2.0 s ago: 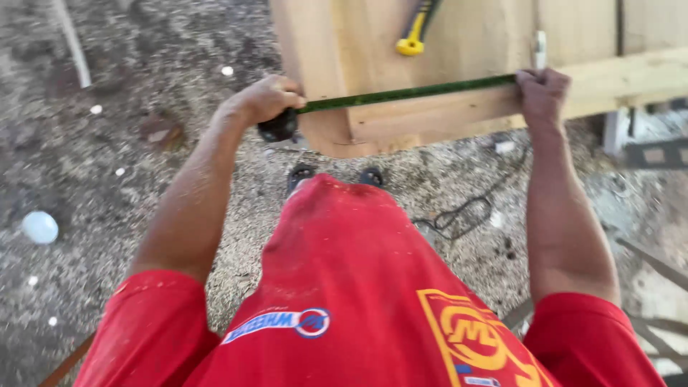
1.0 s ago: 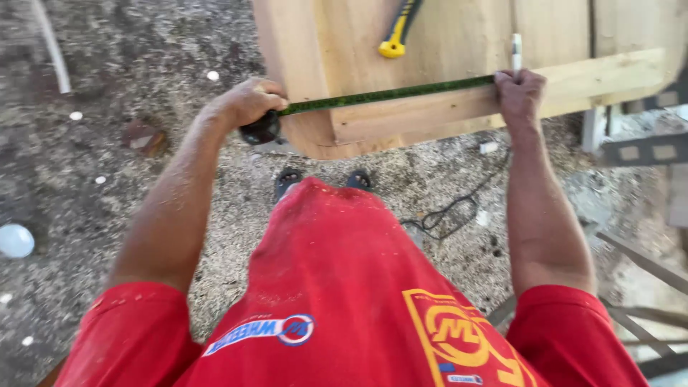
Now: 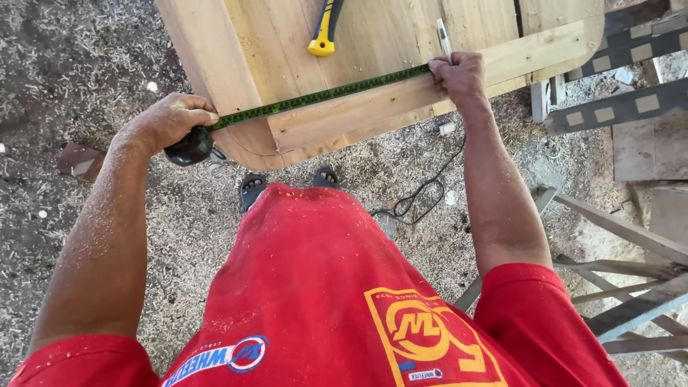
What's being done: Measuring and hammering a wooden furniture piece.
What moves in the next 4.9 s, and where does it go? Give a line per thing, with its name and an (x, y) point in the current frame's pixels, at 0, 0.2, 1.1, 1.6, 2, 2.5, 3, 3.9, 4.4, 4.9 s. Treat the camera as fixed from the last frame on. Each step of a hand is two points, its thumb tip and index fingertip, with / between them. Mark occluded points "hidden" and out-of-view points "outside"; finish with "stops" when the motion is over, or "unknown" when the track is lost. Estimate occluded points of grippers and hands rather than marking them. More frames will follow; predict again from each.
black tape measure with green blade: (189, 146) (180, 148) (209, 127) (228, 122) (260, 138) (267, 145) (254, 145) (240, 170) (217, 160) (245, 146)
white marker pen: (444, 42) (436, 45) (472, 61) (530, 17) outside outside outside outside outside outside
left hand: (212, 120)/(215, 119) (204, 121)/(208, 119) (232, 105)/(233, 102) (244, 96)/(248, 96) (251, 109)/(260, 112) (250, 109)/(261, 113) (237, 112)/(245, 115) (221, 142)/(226, 144) (203, 119)/(213, 124) (240, 112)/(244, 120)
right hand: (433, 62)/(435, 66) (427, 64)/(429, 67) (457, 78)/(457, 80) (500, 33)/(491, 36) outside outside outside outside outside outside

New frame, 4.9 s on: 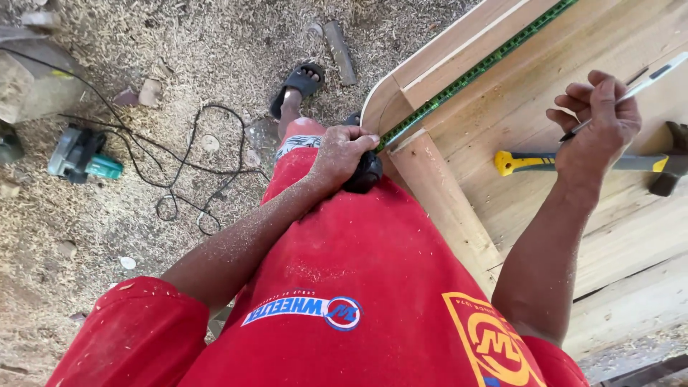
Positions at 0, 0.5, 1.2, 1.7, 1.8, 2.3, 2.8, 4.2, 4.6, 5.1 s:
black tape measure with green blade: (363, 172) (342, 176) (301, 239) (306, 234) (308, 233) (290, 230) (246, 246) (118, 187) (122, 174) (158, 121)
white marker pen: (634, 91) (590, 89) (501, 1) outside outside outside outside outside outside outside
left hand: (375, 140)/(374, 146) (354, 142)/(354, 148) (299, 209)/(303, 213) (301, 205)/(308, 209) (303, 204)/(309, 208) (280, 199)/(289, 199) (223, 217)/(231, 215) (105, 155)/(119, 157) (112, 143)/(123, 145) (151, 87)/(160, 90)
right hand: (610, 83)/(596, 79) (572, 77)/(559, 77) outside outside outside outside outside outside outside outside

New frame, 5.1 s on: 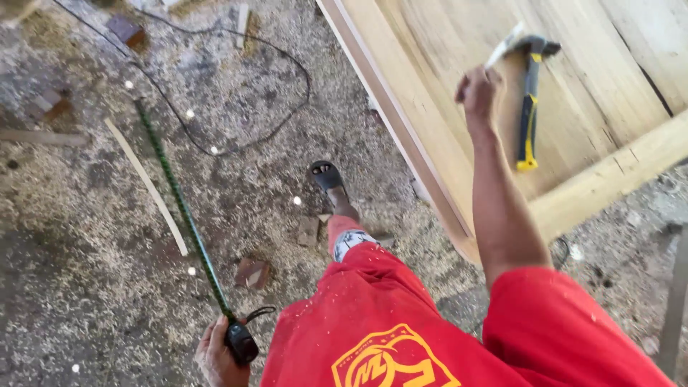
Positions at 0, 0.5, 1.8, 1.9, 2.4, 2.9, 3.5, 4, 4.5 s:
black tape measure with green blade: (240, 343) (243, 155) outside outside outside outside outside outside outside
white marker pen: (500, 52) outside outside outside outside outside outside outside outside
left hand: (220, 319)/(226, 315) (227, 130)/(232, 133) outside outside outside outside outside stops
right hand: (473, 71)/(463, 87) outside outside outside outside outside outside outside outside

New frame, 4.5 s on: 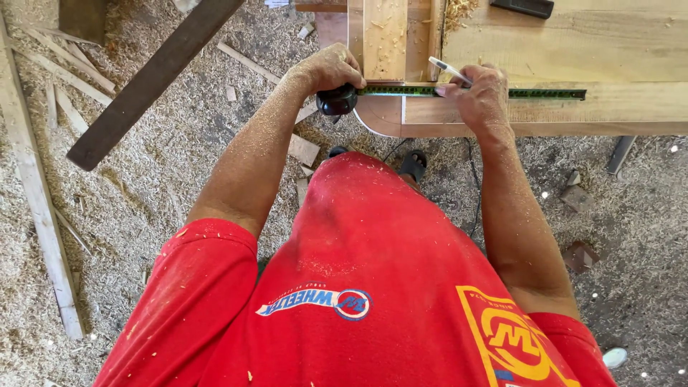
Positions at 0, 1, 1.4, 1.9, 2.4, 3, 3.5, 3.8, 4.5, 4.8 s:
black tape measure with green blade: (337, 99) (326, 101) (322, 102) (302, 120) (297, 125) (283, 121) (271, 135) (280, 146) (335, 151) (326, 160)
white marker pen: (450, 71) (618, 133) (636, 195) (618, 155) (583, 134) (569, 139) (566, 134) (576, 130) (560, 137) (547, 115)
left hand: (362, 87)/(360, 83) (353, 89)/(349, 88) (350, 89)/(343, 90) (329, 104)/(322, 107) (325, 111)/(318, 114) (313, 108)/(301, 113) (300, 117)/(299, 120) (288, 110)/(294, 109) (348, 112)/(348, 117) (341, 119)/(341, 126)
right hand: (448, 85)/(456, 87) (598, 125)/(568, 126) (612, 167)/(614, 166) (592, 129)/(593, 127) (558, 117)/(558, 115) (549, 122)/(548, 119) (545, 120)/(546, 115) (551, 113)/(553, 110) (534, 125)/(535, 118) (517, 107)/(518, 103)

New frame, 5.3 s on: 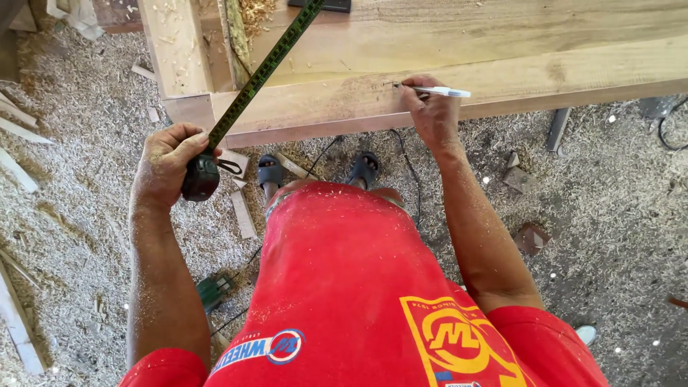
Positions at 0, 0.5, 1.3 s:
black tape measure with green blade: (201, 177) (228, 130) (321, 75)
white marker pen: (434, 90) (505, 123) (498, 255)
left hand: (201, 135)/(210, 140) (225, 71)/(238, 90) (347, 49)/(343, 43)
right hand: (405, 88)/(406, 82) (491, 139)/(480, 131) (489, 256)/(483, 250)

